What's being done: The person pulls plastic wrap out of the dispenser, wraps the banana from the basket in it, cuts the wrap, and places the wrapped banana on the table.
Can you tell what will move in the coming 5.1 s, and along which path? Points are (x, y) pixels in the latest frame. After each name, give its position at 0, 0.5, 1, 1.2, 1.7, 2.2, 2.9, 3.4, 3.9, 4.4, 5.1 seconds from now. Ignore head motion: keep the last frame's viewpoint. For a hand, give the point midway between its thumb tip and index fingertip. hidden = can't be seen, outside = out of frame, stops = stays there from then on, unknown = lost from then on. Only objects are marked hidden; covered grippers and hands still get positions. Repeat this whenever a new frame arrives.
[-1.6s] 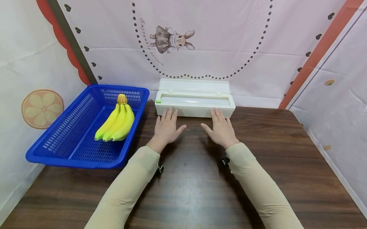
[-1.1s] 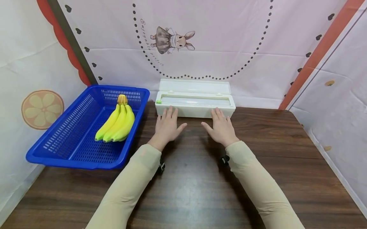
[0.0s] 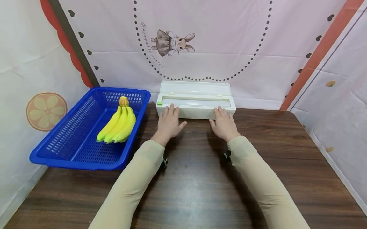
right hand: (211, 114) (213, 111) (214, 108) (213, 108) (214, 107) (214, 106) (215, 104) stops

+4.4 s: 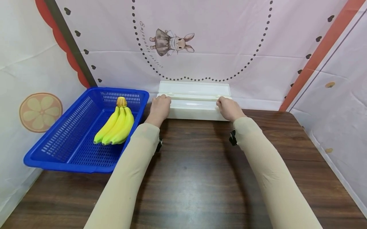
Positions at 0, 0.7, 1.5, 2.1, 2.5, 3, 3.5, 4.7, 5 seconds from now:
right hand: (215, 104) (217, 104) (219, 103) (220, 103) (220, 103) (221, 103) stops

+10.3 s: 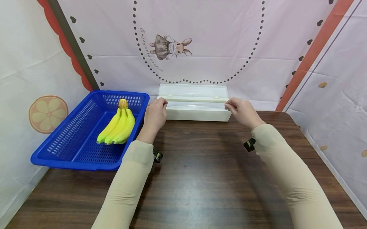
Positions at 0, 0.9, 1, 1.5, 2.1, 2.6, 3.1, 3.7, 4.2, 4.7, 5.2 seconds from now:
left hand: (164, 103) (164, 104) (164, 104) (164, 105) (163, 106) (163, 106) (163, 107) (163, 108) (163, 109) (163, 110) (163, 112)
right hand: (224, 106) (224, 108) (225, 108) (225, 108) (225, 109) (226, 109) (226, 110) (226, 111) (227, 112) (227, 114) (227, 116)

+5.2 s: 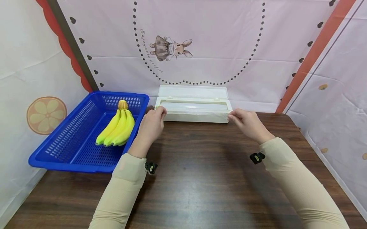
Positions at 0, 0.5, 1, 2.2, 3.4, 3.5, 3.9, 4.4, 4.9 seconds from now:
clear plastic wrap: (194, 110) (195, 111) (195, 113) (195, 115) (195, 117) (195, 118) (195, 119) stops
left hand: (163, 113) (163, 115) (162, 117) (162, 122) (162, 127) (162, 127) (162, 129) (161, 133) (162, 136)
right hand: (227, 118) (227, 120) (228, 122) (227, 126) (227, 130) (227, 131) (227, 133) (226, 136) (227, 139)

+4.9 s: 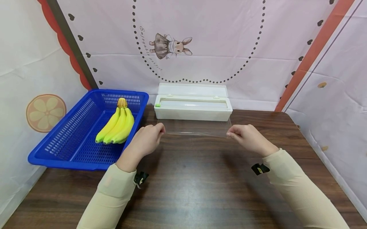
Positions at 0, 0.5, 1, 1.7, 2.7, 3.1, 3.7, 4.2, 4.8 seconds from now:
clear plastic wrap: (194, 120) (194, 121) (194, 123) (194, 126) (194, 128) (194, 129) (194, 131) stops
left hand: (161, 134) (161, 137) (160, 141) (161, 144) (161, 148) (161, 150) (161, 151) (160, 154) (161, 157)
right hand: (226, 137) (225, 139) (224, 142) (224, 146) (223, 150) (223, 152) (223, 155) (223, 157) (223, 161)

